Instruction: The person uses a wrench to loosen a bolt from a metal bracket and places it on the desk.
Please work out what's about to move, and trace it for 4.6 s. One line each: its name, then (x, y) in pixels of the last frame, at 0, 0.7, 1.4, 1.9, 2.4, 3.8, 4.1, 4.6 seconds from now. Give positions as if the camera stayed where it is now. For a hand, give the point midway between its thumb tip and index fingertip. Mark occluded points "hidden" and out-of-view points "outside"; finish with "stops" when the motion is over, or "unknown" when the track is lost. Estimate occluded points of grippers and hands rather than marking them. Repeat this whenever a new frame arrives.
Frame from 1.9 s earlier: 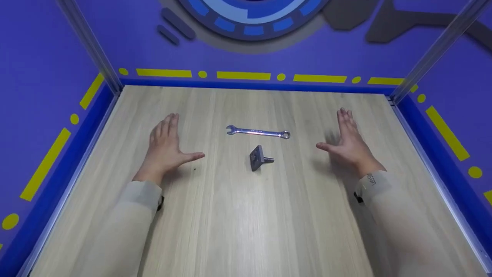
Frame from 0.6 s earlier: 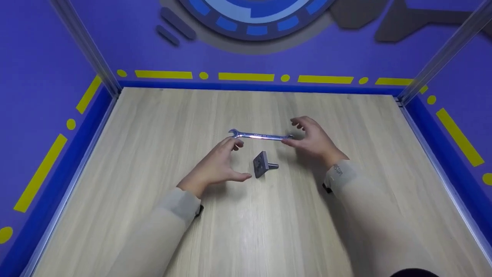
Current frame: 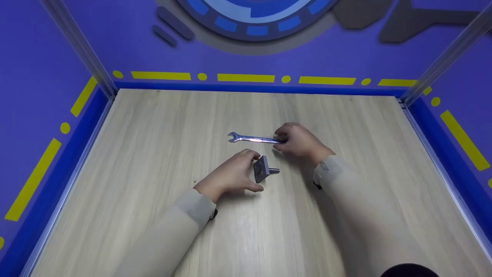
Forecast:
silver combination wrench: (260, 139) (260, 140) (278, 138) (289, 145) (286, 158) (276, 138) (277, 137) (288, 151)
square metal bracket: (261, 169) (260, 168) (255, 163) (252, 159) (250, 161) (244, 133) (247, 136) (260, 164)
steel hex bolt: (273, 171) (271, 171) (253, 164) (251, 159) (250, 159) (246, 131) (249, 133) (263, 160)
left hand: (264, 175) (261, 174) (257, 171) (254, 164) (253, 165) (243, 136) (247, 138) (264, 159)
right hand: (277, 144) (275, 146) (290, 144) (302, 151) (300, 164) (285, 145) (286, 145) (292, 152)

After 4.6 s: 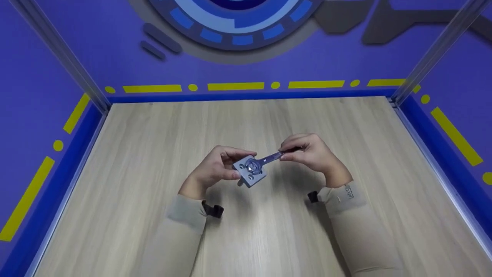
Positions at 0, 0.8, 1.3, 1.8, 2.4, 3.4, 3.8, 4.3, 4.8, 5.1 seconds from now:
silver combination wrench: (276, 156) (271, 133) (267, 136) (267, 138) (271, 156) (268, 137) (269, 140) (275, 164) (294, 131) (278, 135)
square metal bracket: (249, 171) (230, 131) (234, 133) (238, 136) (244, 171) (237, 134) (240, 139) (246, 183) (247, 149) (239, 136)
steel hex bolt: (252, 167) (232, 129) (236, 130) (240, 132) (247, 166) (239, 131) (242, 136) (250, 179) (249, 147) (241, 133)
left hand: (253, 166) (232, 136) (235, 139) (239, 140) (246, 167) (238, 139) (240, 140) (250, 176) (246, 152) (239, 142)
right hand: (282, 158) (284, 140) (279, 144) (278, 147) (281, 158) (281, 144) (280, 148) (285, 164) (307, 140) (290, 142)

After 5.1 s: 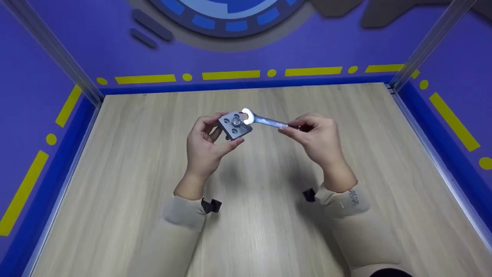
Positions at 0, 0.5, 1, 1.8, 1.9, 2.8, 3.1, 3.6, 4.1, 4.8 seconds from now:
silver combination wrench: (274, 124) (268, 128) (270, 139) (303, 118) (314, 109) (345, 125) (350, 128) (352, 128) (352, 133) (352, 133)
square metal bracket: (234, 125) (237, 127) (239, 145) (243, 154) (243, 152) (246, 147) (246, 147) (244, 146) (238, 132) (241, 127)
steel hex bolt: (236, 122) (239, 124) (243, 141) (246, 151) (246, 148) (249, 144) (250, 144) (248, 142) (241, 130) (245, 125)
left hand: (235, 132) (237, 133) (241, 145) (243, 153) (244, 150) (245, 147) (245, 147) (243, 145) (239, 134) (244, 127)
right hand: (286, 131) (281, 135) (284, 143) (312, 124) (321, 118) (353, 135) (361, 138) (362, 133) (294, 111) (247, 127)

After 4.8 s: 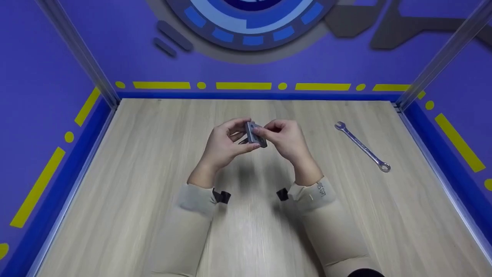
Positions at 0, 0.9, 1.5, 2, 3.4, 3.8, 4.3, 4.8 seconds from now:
square metal bracket: (254, 135) (255, 141) (254, 144) (256, 145) stops
steel hex bolt: (258, 133) (259, 140) (260, 143) (261, 143) (263, 146) stops
left hand: (257, 135) (257, 141) (259, 144) (259, 145) stops
right hand: (260, 135) (264, 141) (261, 147) (266, 144) (266, 151) stops

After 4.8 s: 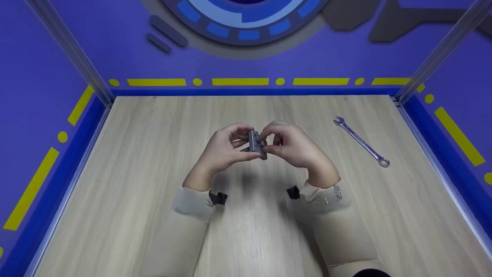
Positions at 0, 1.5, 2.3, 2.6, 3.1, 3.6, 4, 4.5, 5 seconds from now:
square metal bracket: (256, 145) (258, 146) (257, 145) (256, 139) (253, 131) (252, 131) (254, 131) (255, 133) (256, 135)
steel hex bolt: (261, 143) (263, 143) (264, 143) (262, 137) (260, 129) (260, 129) (259, 127) (262, 131) (262, 132)
left hand: (259, 145) (261, 146) (261, 145) (259, 140) (258, 133) (254, 132) (255, 132) (259, 135) (259, 137)
right hand: (263, 149) (269, 144) (266, 148) (266, 135) (261, 132) (259, 127) (273, 120) (264, 134) (264, 136)

